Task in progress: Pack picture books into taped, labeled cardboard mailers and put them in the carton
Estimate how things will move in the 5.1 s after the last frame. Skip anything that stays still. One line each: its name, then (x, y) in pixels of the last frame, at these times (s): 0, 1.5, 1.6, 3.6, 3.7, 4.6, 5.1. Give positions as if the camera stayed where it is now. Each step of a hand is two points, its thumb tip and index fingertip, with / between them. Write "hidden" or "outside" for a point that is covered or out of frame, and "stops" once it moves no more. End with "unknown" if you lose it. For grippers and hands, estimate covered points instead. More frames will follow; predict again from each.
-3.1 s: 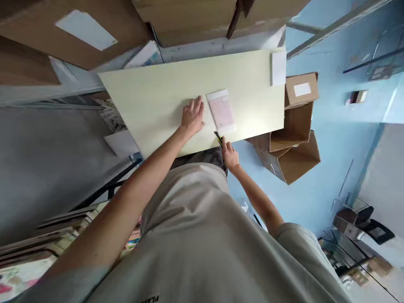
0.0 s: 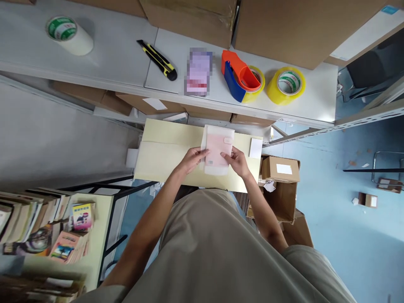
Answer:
small pink picture book: (217, 150) (208, 157) (209, 155) (156, 134) (155, 134) (156, 140) (156, 140)
white foam wrapping sheet: (217, 151) (209, 157) (209, 155) (156, 135) (155, 135) (145, 140) (145, 140)
left hand: (210, 151)/(212, 153) (199, 151)/(198, 151) (200, 150)/(198, 147) (165, 149)/(168, 141) (165, 148)/(168, 141) (56, 251)/(77, 230) outside
right hand: (221, 153)/(220, 150) (220, 150)/(225, 160) (219, 149)/(224, 160) unknown

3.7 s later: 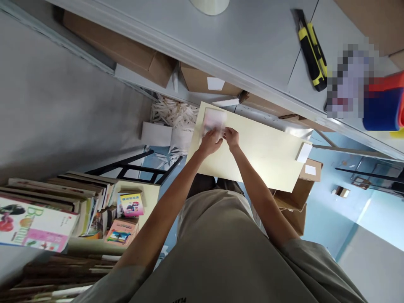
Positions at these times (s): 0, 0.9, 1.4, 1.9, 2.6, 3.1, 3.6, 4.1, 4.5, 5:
brown cardboard mailer box: hidden outside outside outside outside (164, 284) (271, 191) (279, 179) (270, 170) (270, 165)
left hand: (220, 140)/(221, 130) (172, 252)/(170, 229) outside outside outside outside (238, 201)/(228, 205) (258, 186)/(247, 166) (254, 178)/(250, 166) (248, 167)/(244, 167)
right hand: (222, 127)/(222, 130) (188, 226)/(188, 205) outside outside outside (241, 274)/(216, 222) (290, 182)/(292, 188) (307, 183)/(290, 177) (282, 188)/(279, 169) (290, 178)/(278, 171)

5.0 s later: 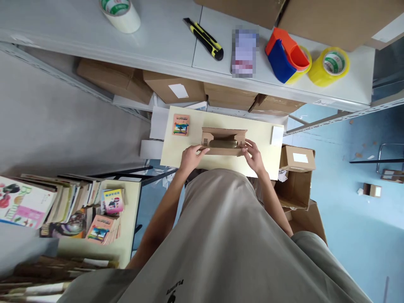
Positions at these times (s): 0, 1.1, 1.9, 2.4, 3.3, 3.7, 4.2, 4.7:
left hand: (208, 149)/(206, 151) (208, 138)/(207, 136) (205, 140)/(201, 134) (205, 140)/(204, 138) (209, 139)/(209, 137) (209, 137)/(208, 138) (227, 113)/(224, 105) (264, 91)/(266, 85)
right hand: (243, 149)/(238, 150) (242, 141)/(242, 140) (239, 142)/(244, 135) (239, 141)/(237, 140) (243, 142)/(241, 142) (244, 141)/(244, 142) (259, 121)/(263, 116) (278, 70)/(286, 61)

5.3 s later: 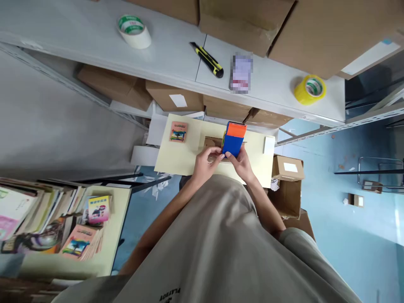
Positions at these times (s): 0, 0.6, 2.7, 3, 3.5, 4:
orange and blue tape dispenser: (234, 141) (222, 153) (220, 148) (219, 148) (215, 150) (211, 147)
left hand: (225, 154)/(221, 152) (211, 141)/(209, 139) (204, 152)/(200, 152) (216, 161)/(210, 147) (217, 159)/(215, 131) (215, 153)/(219, 137)
right hand: (225, 151)/(228, 147) (221, 165)/(228, 160) (212, 148)/(230, 152) (211, 147)/(229, 153) (207, 149)/(225, 153) (201, 145)/(222, 147)

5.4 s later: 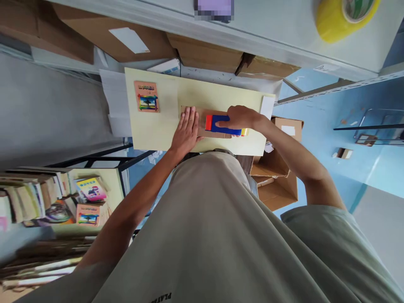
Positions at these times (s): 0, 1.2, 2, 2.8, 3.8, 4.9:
brown cardboard mailer box: (206, 123) (207, 123) (219, 128) (208, 122) (215, 116) (218, 111)
orange and blue tape dispenser: (224, 125) hidden outside outside stops
left hand: (209, 135)/(200, 112) (209, 138)/(196, 112) (283, 93)/outside (196, 125)/(182, 119) (193, 135)/(196, 133) (195, 109)/(194, 116)

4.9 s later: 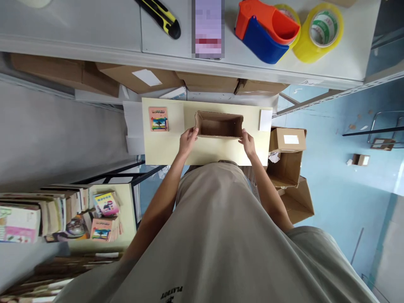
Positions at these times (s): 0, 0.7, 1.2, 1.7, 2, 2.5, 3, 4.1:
small pink picture book: (158, 119) (158, 119) (161, 120) (166, 121) (177, 122) (188, 124) (183, 124) (186, 121)
white foam wrapping sheet: (154, 119) (154, 119) (156, 120) (161, 121) (172, 122) (183, 123) (180, 124) (184, 121)
brown cardboard mailer box: (219, 125) (218, 125) (218, 125) (218, 125) (218, 125) (237, 129) (241, 129) (241, 129)
left hand: (199, 125)/(198, 131) (161, 126)/(160, 127) unknown
right hand: (244, 126)/(237, 136) (202, 146)/(202, 141) (185, 124)/(190, 123) (192, 126)/(191, 127) (202, 127)/(200, 128) (211, 130)/(210, 130) (189, 126)/(187, 127) (191, 118)/(194, 127)

